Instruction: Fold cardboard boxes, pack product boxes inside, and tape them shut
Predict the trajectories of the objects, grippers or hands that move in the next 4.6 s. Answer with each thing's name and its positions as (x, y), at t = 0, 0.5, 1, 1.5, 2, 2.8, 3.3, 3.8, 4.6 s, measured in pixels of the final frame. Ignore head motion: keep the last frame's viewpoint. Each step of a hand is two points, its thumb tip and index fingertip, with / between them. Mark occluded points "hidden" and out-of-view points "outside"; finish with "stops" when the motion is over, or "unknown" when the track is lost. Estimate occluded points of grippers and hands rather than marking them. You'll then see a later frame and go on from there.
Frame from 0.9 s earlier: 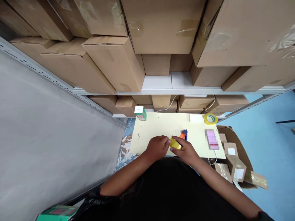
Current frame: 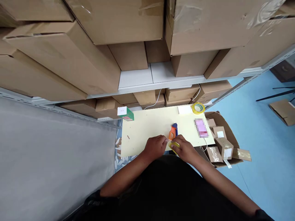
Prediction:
yellowish clear packing tape roll: (175, 147) (183, 149) (197, 150) (200, 144) (186, 134) (175, 129) (172, 131) (167, 132) (181, 135)
orange and blue tape dispenser: (173, 131) (173, 131) (174, 132) (173, 127) (163, 119) (154, 122) (153, 127) (154, 118) (162, 132)
left hand: (167, 140)/(165, 143) (173, 133)/(172, 136) (175, 131)/(172, 130) (174, 132)/(174, 131) (156, 121)/(159, 119) (145, 127)/(150, 124) (144, 135)/(149, 127) (151, 129)/(150, 129) (160, 135)/(155, 124)
right hand: (172, 145)/(171, 143) (182, 141)/(179, 142) (200, 139)/(198, 140) (206, 134)/(203, 136) (192, 123)/(190, 125) (180, 117)/(180, 119) (179, 117)/(179, 119) (174, 118)/(173, 119) (186, 124)/(185, 126)

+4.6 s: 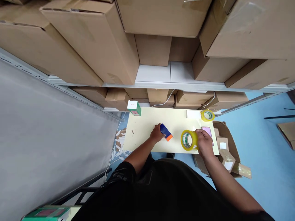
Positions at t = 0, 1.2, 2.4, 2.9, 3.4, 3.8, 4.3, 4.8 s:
yellowish clear packing tape roll: (189, 140) (185, 137) (184, 137) (187, 143) (193, 160) (193, 157) (193, 147) (187, 141)
orange and blue tape dispenser: (166, 132) (154, 120) (159, 131) (157, 131) (157, 134) (157, 125) (162, 148) (160, 119)
left hand: (165, 135)/(161, 123) (156, 124)/(152, 114) (161, 131)/(157, 123) (162, 130)/(159, 125) (162, 134)/(162, 125) (160, 131)/(160, 113) (165, 153)/(168, 134) (169, 119)/(169, 110)
right hand: (197, 130)/(195, 131) (192, 125)/(190, 127) (193, 123)/(191, 124) (186, 131)/(187, 129) (187, 145)/(186, 146) (182, 148)/(182, 148) (181, 137)/(180, 138) (190, 149)/(180, 133)

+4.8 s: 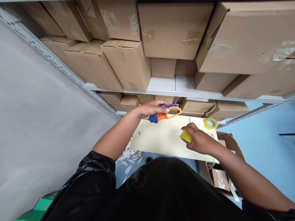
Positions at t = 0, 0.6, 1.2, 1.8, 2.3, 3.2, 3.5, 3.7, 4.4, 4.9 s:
yellowish clear packing tape roll: (187, 137) (188, 140) (187, 140) (186, 132) (182, 131) (183, 133) (185, 131) (184, 131) (183, 133) (183, 134)
orange and blue tape dispenser: (165, 114) (162, 113) (168, 113) (171, 119) (169, 124) (169, 125) (170, 125) (171, 124) (177, 123) (179, 126)
left hand: (171, 112)/(172, 108) (169, 108)/(166, 108) (176, 111)/(175, 108) (181, 118)/(180, 116) (183, 118)/(179, 120) (182, 121)/(179, 120) (180, 120)/(181, 118) (181, 119)/(180, 119) (181, 119)/(182, 115) (185, 121)/(184, 118)
right hand: (189, 144)/(181, 131) (192, 139)/(183, 130) (190, 133)/(193, 122) (188, 128)/(196, 121) (185, 128)/(194, 126) (185, 126)/(189, 123) (186, 123)/(190, 121) (185, 122)/(190, 120) (181, 125)/(185, 122) (181, 125)/(183, 120)

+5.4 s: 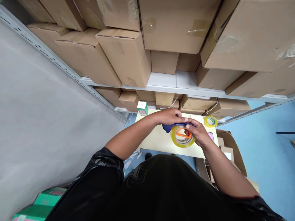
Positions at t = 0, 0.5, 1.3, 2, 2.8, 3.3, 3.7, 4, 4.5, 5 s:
yellowish clear packing tape roll: (183, 135) (189, 131) (185, 138) (182, 139) (187, 146) (190, 140) (188, 147) (187, 144) (186, 140) (186, 136)
orange and blue tape dispenser: (178, 128) (188, 119) (184, 124) (182, 126) (185, 136) (187, 131) (186, 138) (183, 149) (186, 145) (182, 142)
left hand: (189, 120)/(180, 120) (180, 137)/(177, 123) (175, 119)/(175, 122) (182, 114)/(179, 116) (166, 112)/(162, 116) (169, 121)/(171, 133) (176, 126)/(172, 134) (179, 132)/(174, 140) (170, 129)/(166, 133) (169, 131)/(167, 135)
right hand: (186, 125)/(184, 121) (199, 119)/(189, 119) (192, 124)/(179, 128) (187, 126)/(177, 129) (192, 133)/(187, 133) (199, 132)/(196, 125) (197, 144)/(189, 135) (185, 154)/(188, 152) (186, 148)/(191, 149) (182, 145)/(188, 144)

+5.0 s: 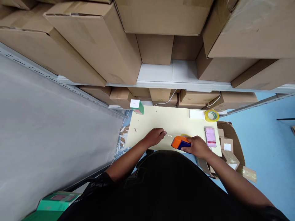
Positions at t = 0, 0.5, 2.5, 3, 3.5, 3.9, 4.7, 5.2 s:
yellowish clear packing tape roll: (185, 138) (188, 128) (190, 128) (190, 128) (197, 132) hidden hidden hidden
orange and blue tape dispenser: (181, 144) (182, 132) (186, 129) (186, 129) (189, 131) (192, 134) hidden hidden
left hand: (166, 133)/(164, 137) (157, 138)/(158, 139) (147, 165)/(146, 164) (134, 162)/(135, 161) (154, 178)/(154, 177) (158, 180)/(157, 178) outside outside
right hand: (181, 148)/(187, 146) (181, 136)/(187, 133) (188, 144)/(187, 140) (187, 138)/(187, 132) (190, 138)/(193, 136) (189, 136)/(194, 137) (144, 200)/(150, 193) outside

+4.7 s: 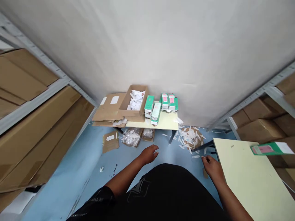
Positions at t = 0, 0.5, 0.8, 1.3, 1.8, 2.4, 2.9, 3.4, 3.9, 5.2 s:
foldable brown cardboard box with white labels: (110, 106) (110, 106) (110, 106) (110, 108) (103, 103) (93, 96) (131, 88) (202, 126) (262, 159) outside
left hand: (157, 153)/(159, 150) (125, 138)/(126, 136) (109, 128)/(108, 128) (102, 117)/(103, 119) unknown
right hand: (203, 156)/(203, 162) (169, 130)/(170, 133) (149, 113)/(151, 116) (127, 112)/(131, 115) (115, 112)/(119, 115) (117, 115)/(121, 119) (147, 100)/(146, 100) (214, 139)/(207, 137) unknown

